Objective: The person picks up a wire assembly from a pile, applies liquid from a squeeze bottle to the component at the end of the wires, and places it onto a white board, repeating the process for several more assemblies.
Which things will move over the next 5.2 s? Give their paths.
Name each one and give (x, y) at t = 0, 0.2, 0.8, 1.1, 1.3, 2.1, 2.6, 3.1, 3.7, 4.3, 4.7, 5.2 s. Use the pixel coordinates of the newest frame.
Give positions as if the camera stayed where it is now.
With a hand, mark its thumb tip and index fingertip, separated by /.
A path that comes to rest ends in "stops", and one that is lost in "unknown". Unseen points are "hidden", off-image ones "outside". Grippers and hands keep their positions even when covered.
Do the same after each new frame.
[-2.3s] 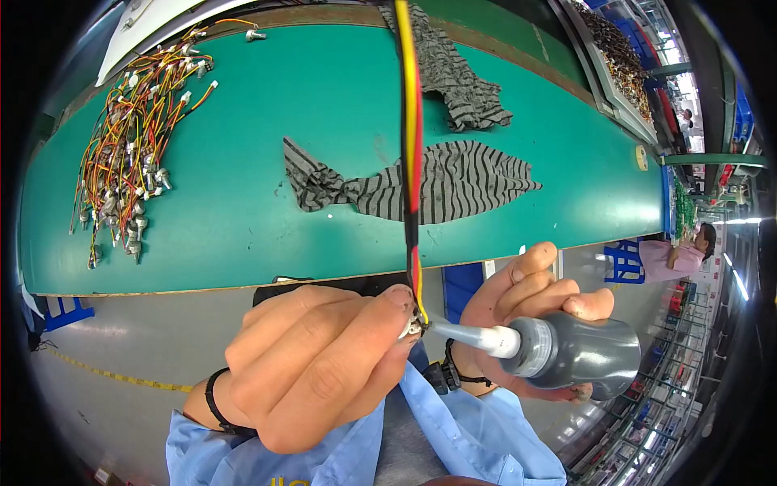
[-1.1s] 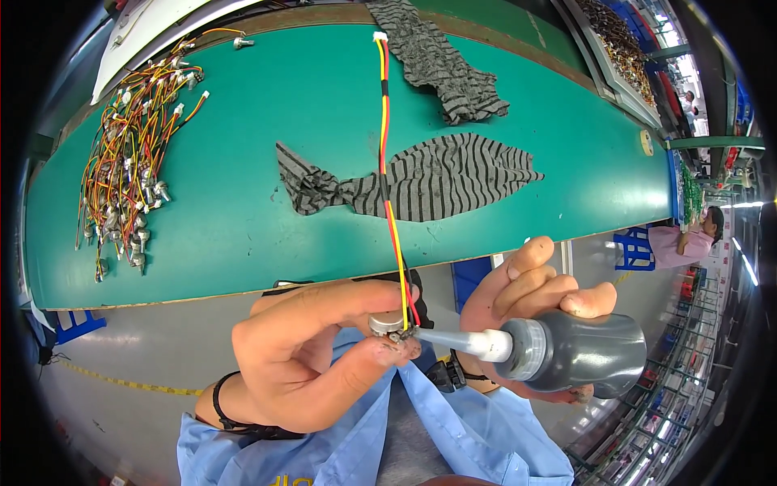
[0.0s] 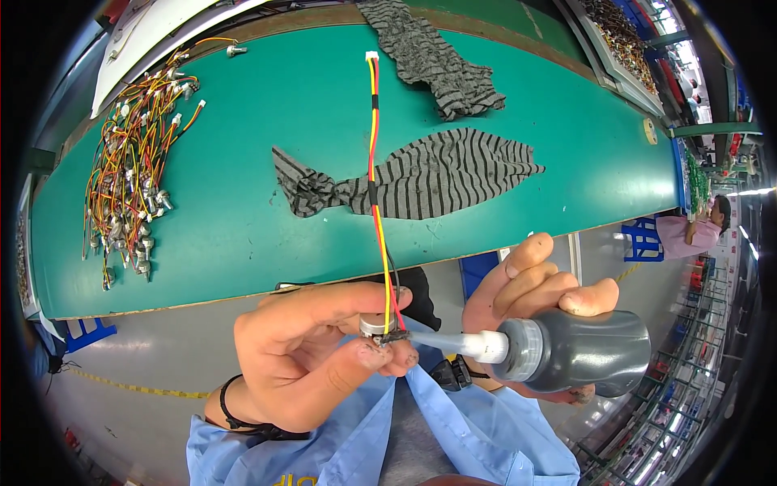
squeeze bottle of dark liquid: (562, 350) (561, 350) (566, 350) (566, 350) (571, 349) (487, 226) (593, 174) (546, 187) (580, 200) (588, 214) stops
potentiometer wire assembly: (374, 200) (374, 201) (402, 208) (415, 209) (423, 208) (326, 145) (329, 140) (200, 60) outside outside outside outside
left hand: (373, 344)/(395, 291) (372, 344)/(393, 292) (380, 346)/(412, 291) (381, 349)/(421, 288) (383, 348)/(425, 285) (338, 232)/(347, 191) (344, 229)/(350, 191) (207, 183)/(213, 133) (140, 13)/outside unknown
right hand: (577, 409)/(573, 297) (577, 411)/(571, 300) (583, 412)/(578, 302) (584, 411)/(580, 302) (589, 408)/(581, 300) (436, 230)/(464, 192) (555, 164)/(567, 162) (591, 196)/(531, 181) (614, 207)/(568, 191) (614, 225)/(577, 200) stops

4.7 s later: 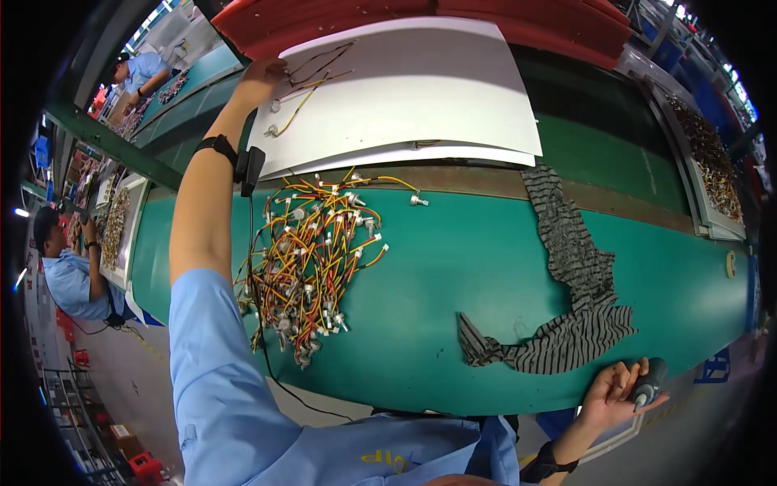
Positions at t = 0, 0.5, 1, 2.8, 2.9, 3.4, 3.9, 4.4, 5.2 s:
squeeze bottle of dark liquid: (648, 383) (649, 383) (650, 382) (649, 380) (650, 380) (649, 380) (648, 381) (639, 378) (614, 399)
potentiometer wire assembly: (300, 107) (300, 107) (300, 107) (300, 107) (303, 103) (316, 75) (315, 79) (315, 79) hidden
potentiometer wire assembly: (386, 179) (386, 179) (386, 179) (386, 179) (386, 179) (386, 179) (386, 179) (400, 180) (548, 385)
left hand: (279, 74)/(286, 65) (295, 66)/(301, 56) (292, 84)/(293, 82) (270, 116)/(272, 111) (276, 126)/(278, 122) (285, 100)/(285, 98) (260, 118)/(261, 108) (400, 191)/(409, 183) (535, 383)/(546, 374)
right hand: (665, 388)/(646, 370) (665, 389)/(647, 371) (667, 389)/(648, 369) (666, 385)/(647, 367) (665, 385)/(647, 368) (665, 386)/(647, 369) (666, 386)/(647, 369) (662, 380)/(639, 369) (646, 420)/(620, 377)

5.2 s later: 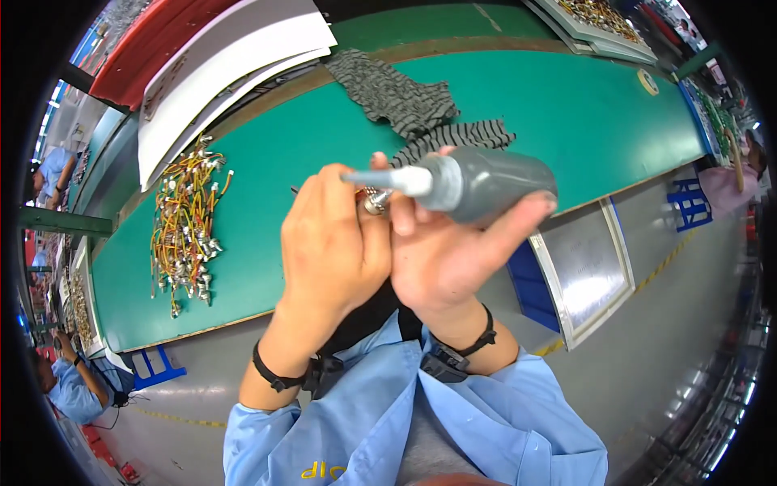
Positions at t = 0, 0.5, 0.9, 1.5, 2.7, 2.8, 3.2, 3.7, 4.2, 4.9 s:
squeeze bottle of dark liquid: (476, 185) (528, 225) (472, 307) (501, 299) (511, 299) stops
potentiometer wire assembly: (362, 193) (364, 204) (348, 191) (285, 247) (276, 224) (280, 220) (325, 212) (348, 214) (346, 219) (342, 226)
left hand: (365, 207)/(364, 189) (390, 241)/(385, 220) (386, 254)/(379, 222) (337, 315)/(333, 280) (360, 336)/(349, 296) (360, 335)/(351, 297) (352, 328)/(358, 292) (351, 322)/(373, 293) (352, 320)/(372, 296) (348, 319)/(376, 302)
right hand: (562, 203)/(458, 152) (591, 258)/(504, 175) (543, 388)/(467, 262) (560, 370)/(490, 252) (568, 346)/(503, 253) (572, 343)/(504, 251) (572, 341)/(509, 252) (572, 349)/(514, 257) (566, 357)/(510, 261) (569, 356)/(512, 261)

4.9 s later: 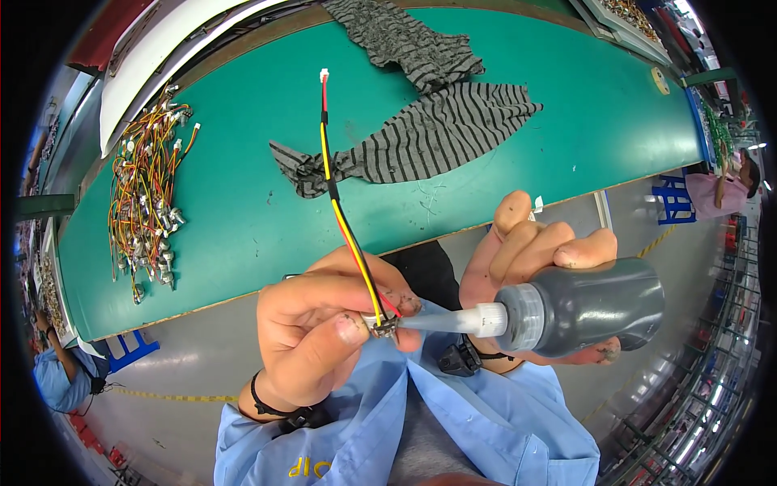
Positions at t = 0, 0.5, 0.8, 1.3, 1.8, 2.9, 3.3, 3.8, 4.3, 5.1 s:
squeeze bottle of dark liquid: (565, 310) (567, 309) (563, 306) (609, 218) (594, 179) (568, 159) (568, 159) (569, 159) (569, 156) (557, 158)
potentiometer wire assembly: (334, 194) (337, 194) (334, 195) (342, 185) (170, 52) (131, 56) (135, 53) (128, 54) hidden hidden
left hand: (349, 328)/(388, 305) (351, 326)/(389, 307) (353, 327)/(381, 283) (352, 312)/(374, 240) (136, 142)/(145, 115) (106, 97)/(104, 94) (109, 95)/(110, 92) (98, 97)/(98, 93) (165, 237)/(160, 230) (144, 222)/(135, 219)
right hand: (614, 372)/(571, 262) (614, 372)/(572, 261) (613, 369)/(569, 259) (650, 246)/(598, 191) (638, 195)/(577, 162) (615, 169)/(551, 140) (616, 168)/(551, 139) (614, 166)/(552, 139) (612, 164)/(554, 139) (606, 186)/(551, 142)

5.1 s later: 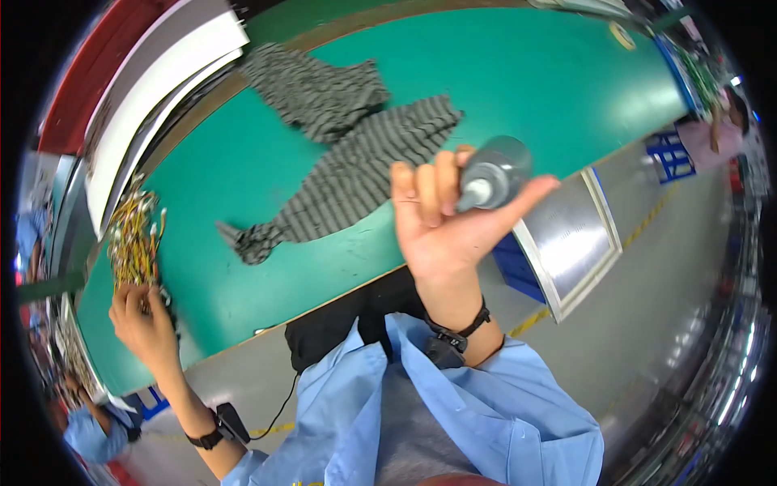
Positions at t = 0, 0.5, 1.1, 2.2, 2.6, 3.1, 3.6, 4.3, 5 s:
squeeze bottle of dark liquid: (493, 174) (505, 178) hidden (381, 285) (464, 356) (472, 348) (481, 345) (479, 342) (481, 338)
potentiometer wire assembly: (141, 277) (122, 258) (149, 266) (281, 267) (226, 314) (234, 310) (240, 306) (268, 280) (277, 277)
left hand: (150, 289)/(142, 287) (109, 313)/(114, 292) (170, 300)/(160, 280) (302, 333)/(297, 304) (313, 357)/(275, 344) (322, 357)/(287, 344) (327, 358)/(292, 342) (318, 361)/(301, 333) (321, 364)/(306, 327)

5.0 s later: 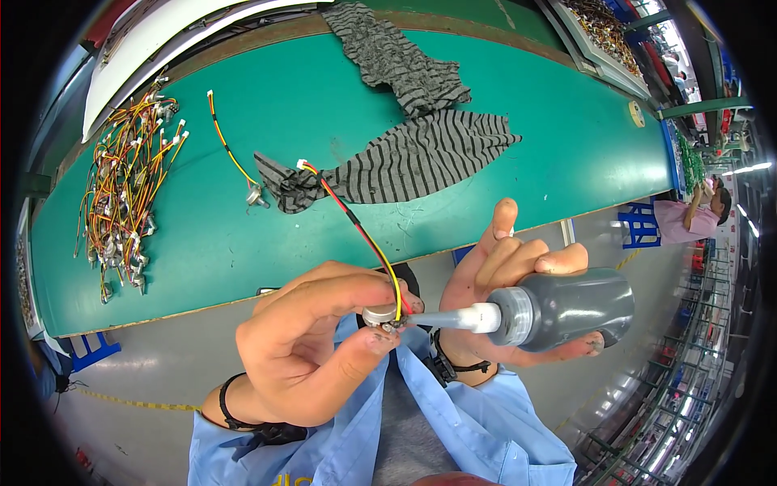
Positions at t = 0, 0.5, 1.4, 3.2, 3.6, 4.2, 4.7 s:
squeeze bottle of dark liquid: (550, 311) (547, 311) (556, 286) (556, 213) (554, 271) (548, 309) (549, 312)
potentiometer wire assembly: (357, 222) (363, 224) (406, 256) (365, 179) (383, 212) (377, 230) (367, 226)
left hand: (386, 334)/(388, 286) (377, 333)/(385, 279) (364, 321)/(402, 263) (355, 243)/(368, 197) (374, 281)/(381, 221) (370, 315)/(377, 258) (364, 315)/(370, 262)
right hand: (606, 353)/(551, 262) (601, 353)/(545, 266) (610, 319)/(550, 245) (604, 237)/(549, 178) (598, 332)/(548, 226) (589, 381)/(548, 259) (590, 387)/(552, 264)

